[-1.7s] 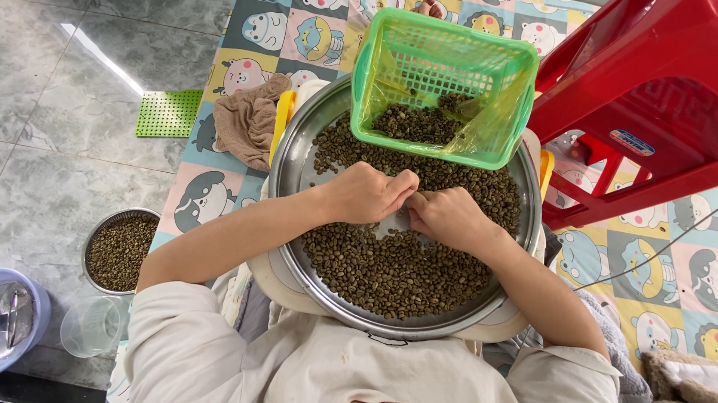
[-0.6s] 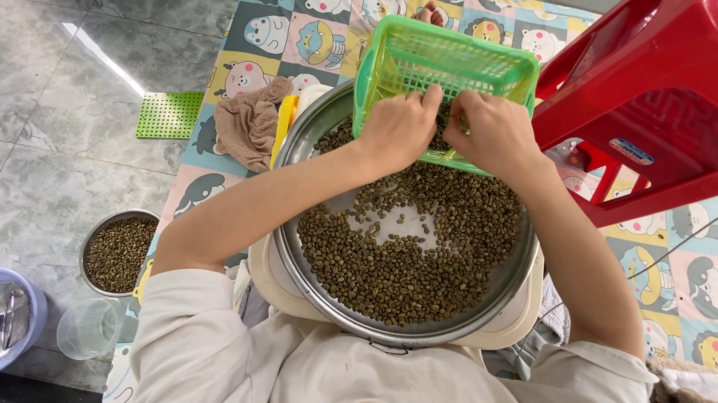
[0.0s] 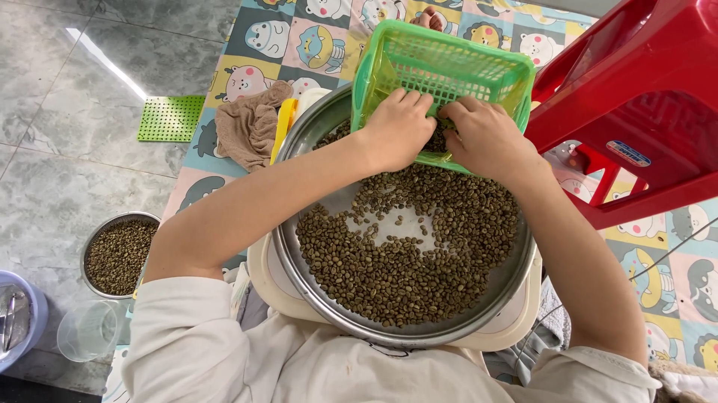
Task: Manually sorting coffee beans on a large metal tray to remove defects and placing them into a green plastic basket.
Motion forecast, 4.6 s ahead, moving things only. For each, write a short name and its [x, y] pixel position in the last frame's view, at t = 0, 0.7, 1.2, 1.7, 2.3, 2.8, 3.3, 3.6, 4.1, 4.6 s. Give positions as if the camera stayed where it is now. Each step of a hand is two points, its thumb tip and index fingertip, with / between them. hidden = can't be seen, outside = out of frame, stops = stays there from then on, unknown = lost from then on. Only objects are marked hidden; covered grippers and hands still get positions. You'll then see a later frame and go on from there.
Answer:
left hand: [419, 122]/[416, 125] [413, 133]/[416, 131] [421, 159]/[424, 158] [400, 197]/[402, 196] [396, 191]/[391, 195] [397, 192]/[393, 197] [399, 190]/[394, 198] [402, 197]/[395, 202] [400, 208]/[389, 210] [401, 207]/[391, 208]
right hand: [449, 136]/[450, 116] [445, 145]/[447, 138] [443, 161]/[439, 153] [420, 200]/[414, 188] [416, 207]/[412, 200] [412, 209]/[414, 203] [417, 205]/[418, 203] [413, 209]/[416, 209] [406, 216]/[413, 217] [405, 211]/[416, 217]

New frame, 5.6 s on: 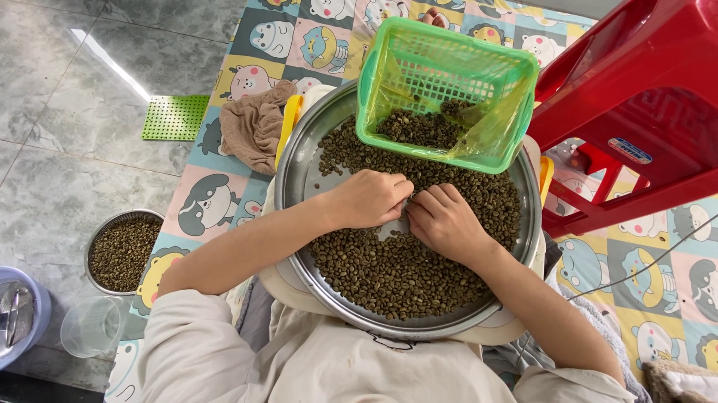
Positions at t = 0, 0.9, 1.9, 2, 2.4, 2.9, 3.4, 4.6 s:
left hand: [397, 198]/[398, 198] [399, 194]/[401, 193] [399, 184]/[404, 180] [397, 186]/[403, 182] [389, 188]/[409, 179] [391, 191]/[404, 187] [391, 187]/[396, 185] [390, 162]/[385, 173]
right hand: [407, 209]/[415, 207] [414, 215]/[412, 215] [435, 199]/[426, 208] [436, 199]/[427, 207] [426, 204]/[415, 193] [425, 203]/[415, 195] [422, 204]/[412, 195] [418, 206]/[410, 199]

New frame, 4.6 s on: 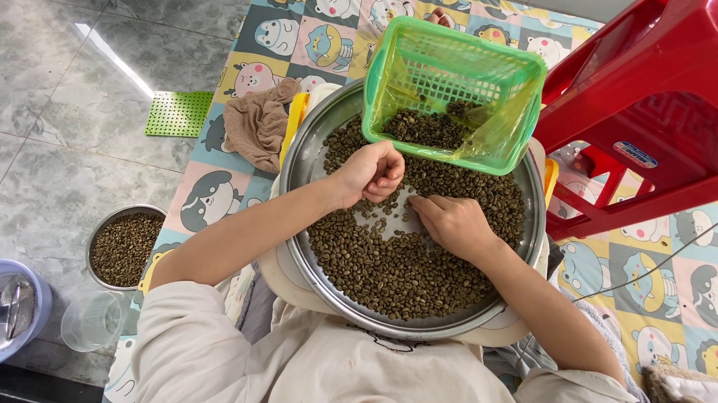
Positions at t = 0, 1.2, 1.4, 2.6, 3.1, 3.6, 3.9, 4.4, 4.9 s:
left hand: [395, 161]/[389, 172] [402, 197]/[406, 198] [408, 205]/[406, 205] [399, 171]/[402, 178] [404, 168]/[405, 186] [406, 172]/[402, 191] [403, 178]/[402, 192] [395, 194]/[396, 193] [388, 201]/[384, 201]
right hand: [422, 206]/[414, 199] [433, 198]/[427, 190] [432, 204]/[423, 198] [452, 199]/[437, 197] [425, 208]/[421, 202] [426, 204]/[425, 198] [493, 112]/[489, 112] [439, 158]/[435, 158] [406, 198]/[406, 197]

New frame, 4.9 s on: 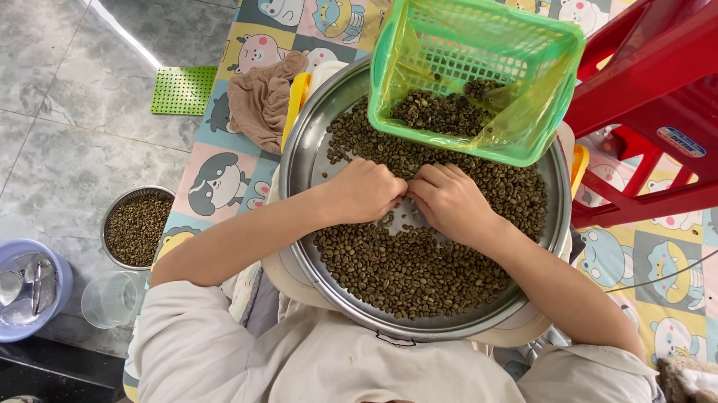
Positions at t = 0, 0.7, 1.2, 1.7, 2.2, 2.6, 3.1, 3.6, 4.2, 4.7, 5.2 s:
left hand: [395, 193]/[391, 193] [389, 202]/[393, 187] [364, 145]/[368, 144] [366, 156]/[374, 164] [389, 184]/[394, 186] [389, 188]/[392, 191] [395, 187]/[392, 185] [397, 179]/[395, 175] [375, 168]/[380, 172] [383, 180]/[376, 199] [383, 183]/[373, 200]
right hand: [414, 190]/[414, 188] [408, 189]/[410, 187] [404, 187]/[406, 189] [409, 188]/[408, 186] [412, 192]/[411, 191] [409, 189]/[414, 188] [420, 188]/[420, 186] [427, 193]/[425, 191] [423, 214]/[408, 212] [410, 224]/[406, 220] [406, 218]/[410, 220]

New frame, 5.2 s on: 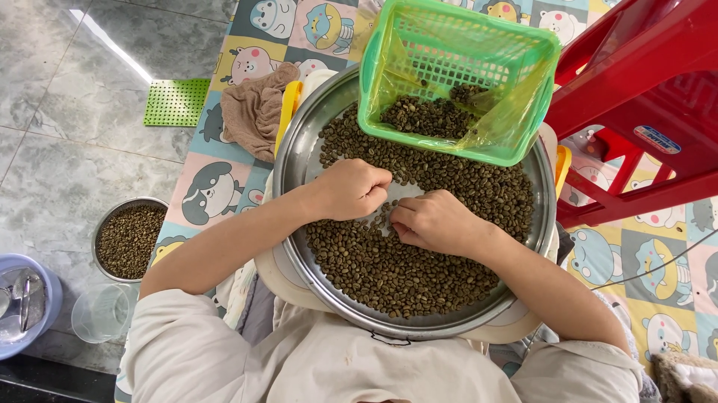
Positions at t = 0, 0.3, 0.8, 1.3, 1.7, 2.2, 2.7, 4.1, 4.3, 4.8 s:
left hand: [375, 185]/[366, 201] [375, 198]/[373, 211] [384, 206]/[388, 211] [383, 210]/[386, 212] [382, 195]/[383, 197] [381, 192]/[378, 197] stops
right hand: [399, 219]/[403, 221] [401, 219]/[404, 221] [416, 210]/[413, 210] [416, 206]/[411, 205] [426, 192]/[427, 202] [399, 227]/[391, 225] [396, 228]/[394, 228] [397, 226]/[402, 218] [401, 226]/[406, 216] [404, 220]/[402, 217]

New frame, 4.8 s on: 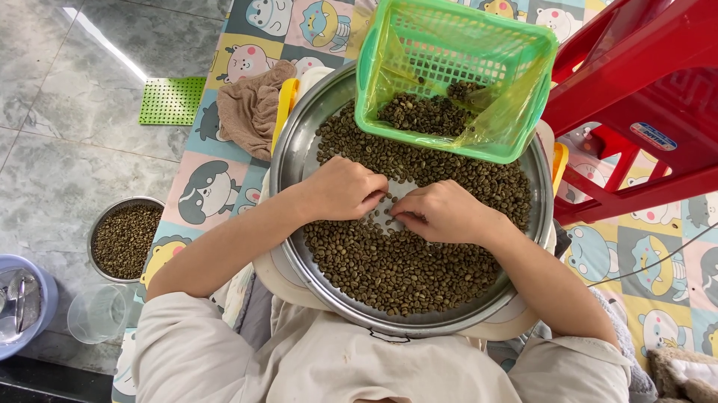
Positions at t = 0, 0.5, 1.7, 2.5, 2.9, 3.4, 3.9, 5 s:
left hand: [379, 190]/[374, 194] [378, 190]/[373, 194] [408, 124]/[414, 123] [375, 154]/[378, 145] [367, 204]/[368, 177] [373, 183]/[373, 177] [378, 192]/[378, 192] [379, 187]/[378, 178]
right hand: [401, 217]/[400, 214] [398, 215]/[397, 214] [437, 120]/[430, 117] [406, 167]/[401, 166] [395, 194]/[395, 190] [401, 199]/[400, 196] [400, 195]/[402, 190] [410, 184]/[408, 186]

